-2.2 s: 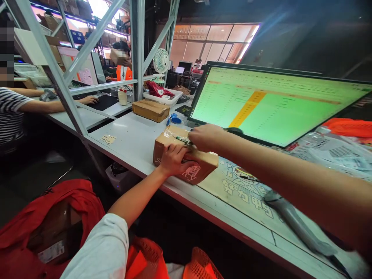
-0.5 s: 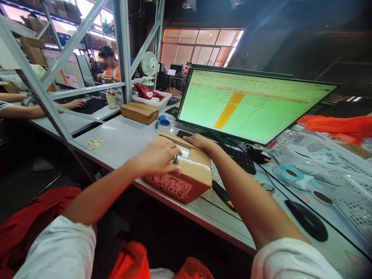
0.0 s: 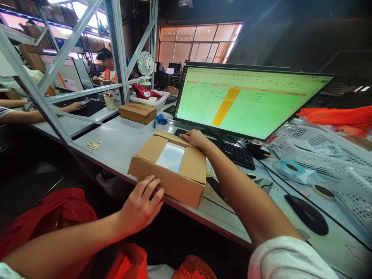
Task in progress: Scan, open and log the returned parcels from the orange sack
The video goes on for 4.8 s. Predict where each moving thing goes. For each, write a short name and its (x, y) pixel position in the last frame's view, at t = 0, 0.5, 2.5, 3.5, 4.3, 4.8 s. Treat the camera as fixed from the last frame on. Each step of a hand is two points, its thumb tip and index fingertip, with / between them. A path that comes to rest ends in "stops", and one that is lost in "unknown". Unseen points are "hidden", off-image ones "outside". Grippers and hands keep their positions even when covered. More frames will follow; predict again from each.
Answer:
brown cardboard box with printed sides: (170, 167) (168, 167) (160, 128) (155, 89) outside hidden
left hand: (159, 196)/(161, 192) (156, 149)/(161, 157) unknown
right hand: (181, 132)/(184, 138) (199, 158)/(182, 160) (188, 138)/(190, 134) (205, 101)/(200, 101) unknown

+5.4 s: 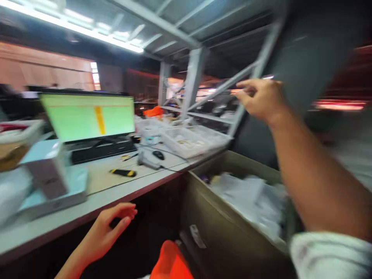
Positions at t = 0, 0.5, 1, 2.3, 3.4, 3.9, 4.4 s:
white product box: (48, 167) (48, 167) (82, 159) (89, 160) hidden hidden hidden
white product box: (61, 194) (61, 194) (61, 194) (61, 194) (61, 194) (61, 194) (65, 186)
grey barcode scanner: (149, 158) (149, 158) hidden (132, 160) (137, 159) stops
small item in clear plastic wrap: (10, 194) (10, 194) (10, 194) (10, 194) (10, 194) (5, 197) (4, 200)
left hand: (130, 218)/(135, 209) outside (44, 178)/(34, 171) (90, 150)/(83, 144) (88, 168)/(82, 156) (21, 200)/outside (53, 196)/(44, 188)
right hand: (236, 94)/(239, 88) (62, 167)/(63, 145) (102, 148)/(97, 139) (137, 165)/(135, 162) unknown

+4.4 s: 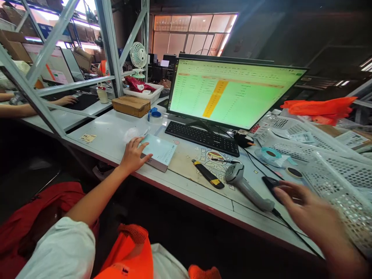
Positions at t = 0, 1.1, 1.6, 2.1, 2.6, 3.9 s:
white product box: (158, 152) (173, 161) (187, 157) (181, 158) (177, 159) (160, 153)
grey barcode scanner: (245, 186) (239, 178) (238, 178) (248, 188) stops
left hand: (150, 154)/(148, 144) (160, 155)/(155, 146) (184, 164)/(178, 147) (179, 174)/(166, 156) (178, 174)/(165, 158) (236, 155)/(226, 148)
right hand: (267, 184)/(266, 184) (237, 186)/(244, 177) (236, 186)/(242, 176) (271, 186)/(275, 178) (274, 189)/(276, 181) (276, 190)/(276, 181)

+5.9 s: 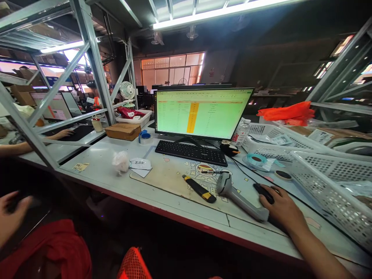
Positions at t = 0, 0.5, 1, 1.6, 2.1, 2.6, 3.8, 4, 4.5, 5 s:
small item in clear plastic wrap: (120, 162) (123, 159) (126, 155) (143, 154) (170, 167) (136, 162) (134, 159) stops

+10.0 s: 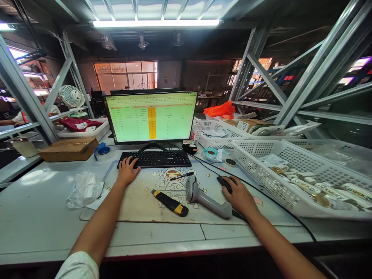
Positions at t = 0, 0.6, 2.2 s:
small item in clear plastic wrap: (84, 190) (84, 190) (93, 177)
left hand: (139, 167)/(137, 159) (179, 168)/(176, 159) (98, 192)/(96, 179)
right hand: (224, 185)/(222, 178) (224, 186)/(221, 178) (218, 182)/(218, 165)

